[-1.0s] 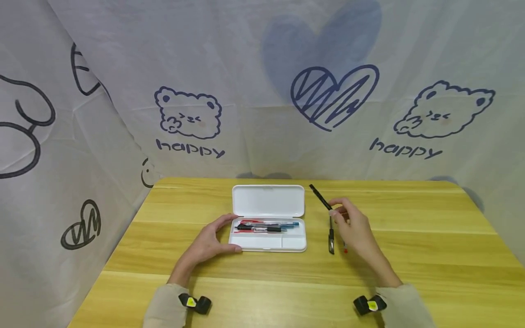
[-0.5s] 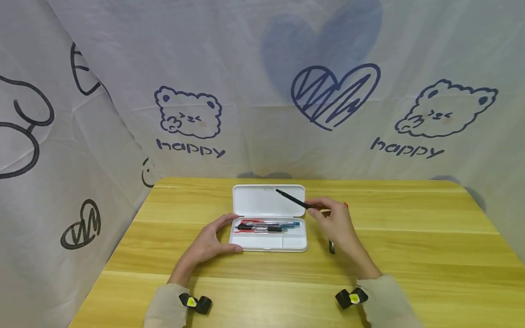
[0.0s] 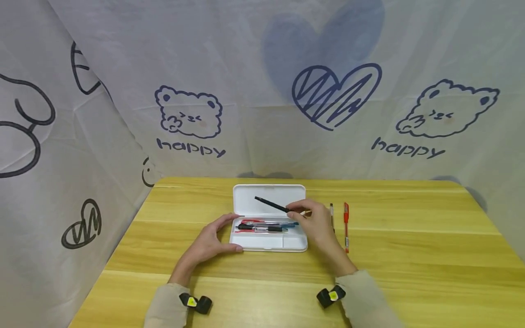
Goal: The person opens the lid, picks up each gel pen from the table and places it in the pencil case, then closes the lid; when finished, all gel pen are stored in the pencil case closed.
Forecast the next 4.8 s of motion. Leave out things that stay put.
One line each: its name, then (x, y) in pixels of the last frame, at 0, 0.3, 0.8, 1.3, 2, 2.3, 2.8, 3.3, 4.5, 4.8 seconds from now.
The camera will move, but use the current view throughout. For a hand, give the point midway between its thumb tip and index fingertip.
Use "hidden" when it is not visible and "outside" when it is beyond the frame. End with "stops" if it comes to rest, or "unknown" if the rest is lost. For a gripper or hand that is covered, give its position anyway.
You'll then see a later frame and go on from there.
solid black gel pen: (282, 209) (273, 217) (267, 226) stops
red gel pen: (346, 227) (346, 227) (346, 227) (346, 227) (346, 227) (346, 227) (349, 226) (349, 220) (295, 211) (282, 214)
right hand: (285, 208) (277, 216) (272, 224) (277, 220) (318, 209) (333, 212) (341, 218) (345, 220) (295, 209) (284, 212)

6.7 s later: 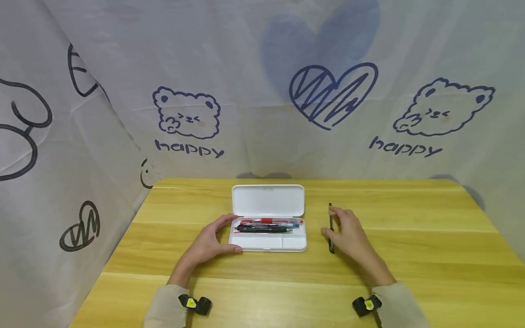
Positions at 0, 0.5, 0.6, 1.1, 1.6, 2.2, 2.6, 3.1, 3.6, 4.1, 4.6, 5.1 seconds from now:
clear gel pen with black cap: (331, 228) (331, 226) (331, 226) (335, 203) (317, 205) (287, 206) (276, 217) (272, 225) (272, 225) (272, 225) (272, 225) hidden
right hand: (321, 215) (328, 225) (328, 226) (333, 205) (320, 204) (294, 206) (283, 214) (279, 220) (284, 216) (302, 208) (300, 215) (299, 221)

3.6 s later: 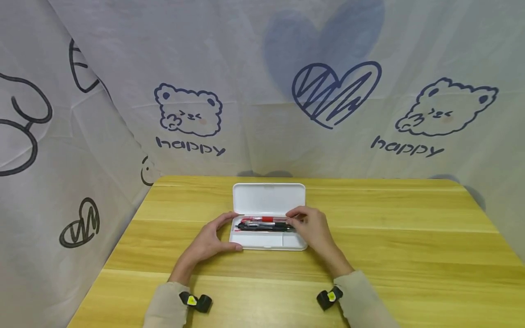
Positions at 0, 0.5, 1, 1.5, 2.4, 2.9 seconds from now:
right hand: (285, 215) (303, 207) (302, 215) (300, 220) (296, 224) (295, 226)

